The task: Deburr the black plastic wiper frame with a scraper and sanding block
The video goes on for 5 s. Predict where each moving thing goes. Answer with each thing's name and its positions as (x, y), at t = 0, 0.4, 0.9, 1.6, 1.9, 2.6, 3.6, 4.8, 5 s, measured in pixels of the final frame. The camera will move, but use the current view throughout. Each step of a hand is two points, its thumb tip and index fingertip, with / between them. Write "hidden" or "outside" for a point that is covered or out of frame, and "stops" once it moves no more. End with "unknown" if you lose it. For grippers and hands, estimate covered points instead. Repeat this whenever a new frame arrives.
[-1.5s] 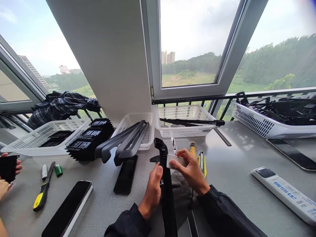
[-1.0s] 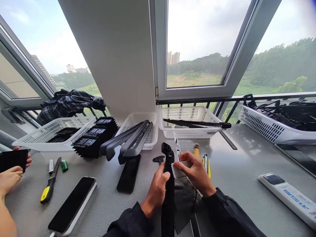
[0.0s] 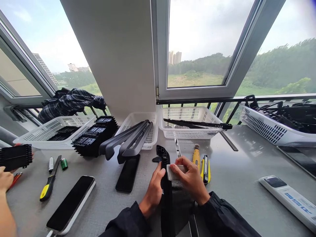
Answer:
black plastic wiper frame: (167, 191) (170, 194) (167, 196) (170, 196) (169, 194) (168, 195) (178, 200) (177, 206) (176, 206)
gray-white sanding block: (175, 172) (178, 169) (178, 172) (181, 167) (178, 168) (173, 168) (186, 157) (180, 164) (175, 167)
left hand: (165, 168)/(169, 160) (171, 171)/(176, 164) (170, 166)/(176, 172) (170, 168)/(178, 178) (169, 165)/(177, 170) (169, 167)/(174, 164) (184, 183)/(186, 180) (182, 179)/(184, 178) (180, 176)/(183, 184)
right hand: (170, 164)/(176, 170) (174, 161)/(179, 166) (173, 164)/(179, 169) (176, 157)/(180, 165) (174, 160)/(178, 168) (174, 160)/(174, 166) (188, 153)/(187, 154) (175, 167)/(172, 158) (172, 170)/(169, 156)

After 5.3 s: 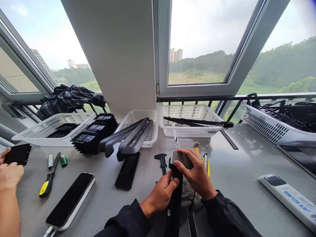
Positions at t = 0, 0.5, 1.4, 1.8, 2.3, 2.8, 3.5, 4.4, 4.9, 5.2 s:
black plastic wiper frame: (176, 200) (167, 192) (167, 192) (168, 193) (165, 191) (160, 189) (163, 190) (160, 189) (158, 187) (157, 187)
gray-white sanding block: (182, 160) (179, 160) (172, 167) (176, 165) (177, 163) (179, 161) (179, 160) (168, 175) (171, 171) (167, 177)
left hand: (180, 177)/(184, 174) (168, 163)/(172, 160) (166, 162)/(172, 160) (167, 163)/(172, 159) (166, 162)/(170, 160) (163, 162)/(166, 160) (166, 162)/(168, 160) (158, 155)/(165, 157) unknown
right hand: (176, 159)/(176, 152) (174, 166)/(171, 154) (169, 171)/(168, 158) (172, 168)/(170, 155) (174, 168)/(169, 155) (176, 167)/(171, 154) (175, 166)/(172, 153) (167, 181)/(159, 166) (167, 177)/(162, 162) (164, 183)/(158, 166)

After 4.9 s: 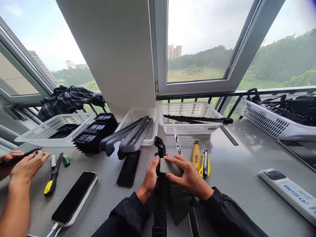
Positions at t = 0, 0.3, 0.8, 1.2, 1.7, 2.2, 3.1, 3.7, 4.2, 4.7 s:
black plastic wiper frame: (159, 184) (158, 183) (161, 185) (158, 186) (163, 185) (163, 185) (156, 185) (160, 186) (162, 185) (166, 180)
gray-white sanding block: (171, 168) (167, 173) (170, 168) (167, 175) (173, 164) (178, 160) (166, 174) (174, 163) (172, 166) (172, 162)
right hand: (167, 174)/(162, 159) (164, 180)/(158, 164) (166, 173)/(162, 158) (164, 182)/(158, 166) (168, 169)/(166, 155) (173, 162)/(173, 149) (164, 182)/(157, 166) (170, 169)/(166, 155) (167, 171)/(165, 156) (168, 166)/(167, 152)

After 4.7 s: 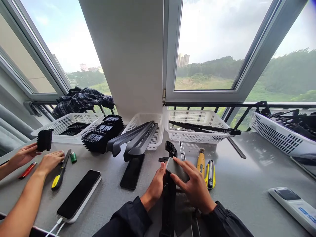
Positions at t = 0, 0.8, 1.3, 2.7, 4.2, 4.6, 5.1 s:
black plastic wiper frame: (170, 187) (174, 185) (169, 181) (167, 177) (171, 176) stops
gray-white sanding block: (177, 169) (186, 164) (177, 173) (176, 177) (183, 170) (180, 172) (182, 170)
left hand: (165, 162)/(177, 166) (175, 169)/(182, 167) (168, 162)/(173, 158) (167, 161)/(172, 156) (171, 164)/(176, 157) stops
right hand: (173, 173)/(172, 159) (181, 166)/(182, 153) (176, 178)/(174, 169) (176, 170)/(176, 174) (184, 162)/(186, 171) (181, 164)/(185, 174) (184, 163)/(188, 172)

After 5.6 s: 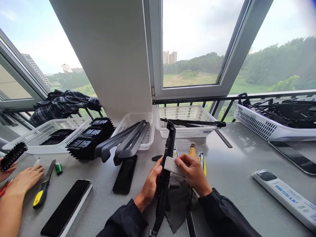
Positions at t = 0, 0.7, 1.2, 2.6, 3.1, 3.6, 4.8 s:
black plastic wiper frame: (165, 171) (168, 170) (167, 165) hidden (161, 160) (164, 163) (161, 164)
gray-white sanding block: (174, 166) (173, 166) (174, 164) (168, 175) (171, 170) (166, 173) (164, 165)
left hand: (162, 164)/(168, 157) (164, 165)/(170, 161) (162, 163)/(171, 167) unknown
right hand: (175, 158)/(178, 166) (174, 159)/(177, 166) (176, 157)/(178, 164) (168, 166)/(171, 172) (171, 162)/(173, 169) (168, 165)/(166, 169) (168, 174)/(160, 174)

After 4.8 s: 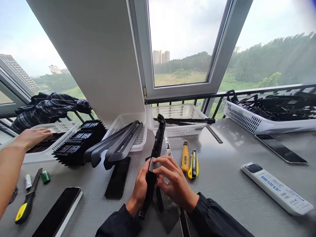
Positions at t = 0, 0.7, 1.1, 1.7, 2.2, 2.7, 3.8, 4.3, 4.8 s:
black plastic wiper frame: (154, 165) (154, 166) (155, 168) (160, 175) (158, 173) (161, 172) (149, 169) (158, 154) (158, 153)
gray-white sanding block: (156, 166) (163, 162) (164, 161) (168, 158) (163, 163) (169, 159) (156, 191) (160, 177) (160, 175)
left hand: (151, 163)/(154, 160) (151, 161)/(159, 162) (153, 163)/(160, 168) (163, 177)/(168, 168) (160, 178)/(165, 170) (163, 181)/(168, 167) (143, 159)/(153, 159) (153, 162)/(156, 174) (152, 162)/(158, 172)
right hand: (160, 175)/(152, 175) (164, 167)/(159, 162) (166, 167)/(161, 163) (171, 163)/(166, 159) (166, 170)/(161, 165) (171, 167)/(167, 161) (155, 185)/(154, 179) (160, 170)/(164, 171) (159, 167)/(163, 169)

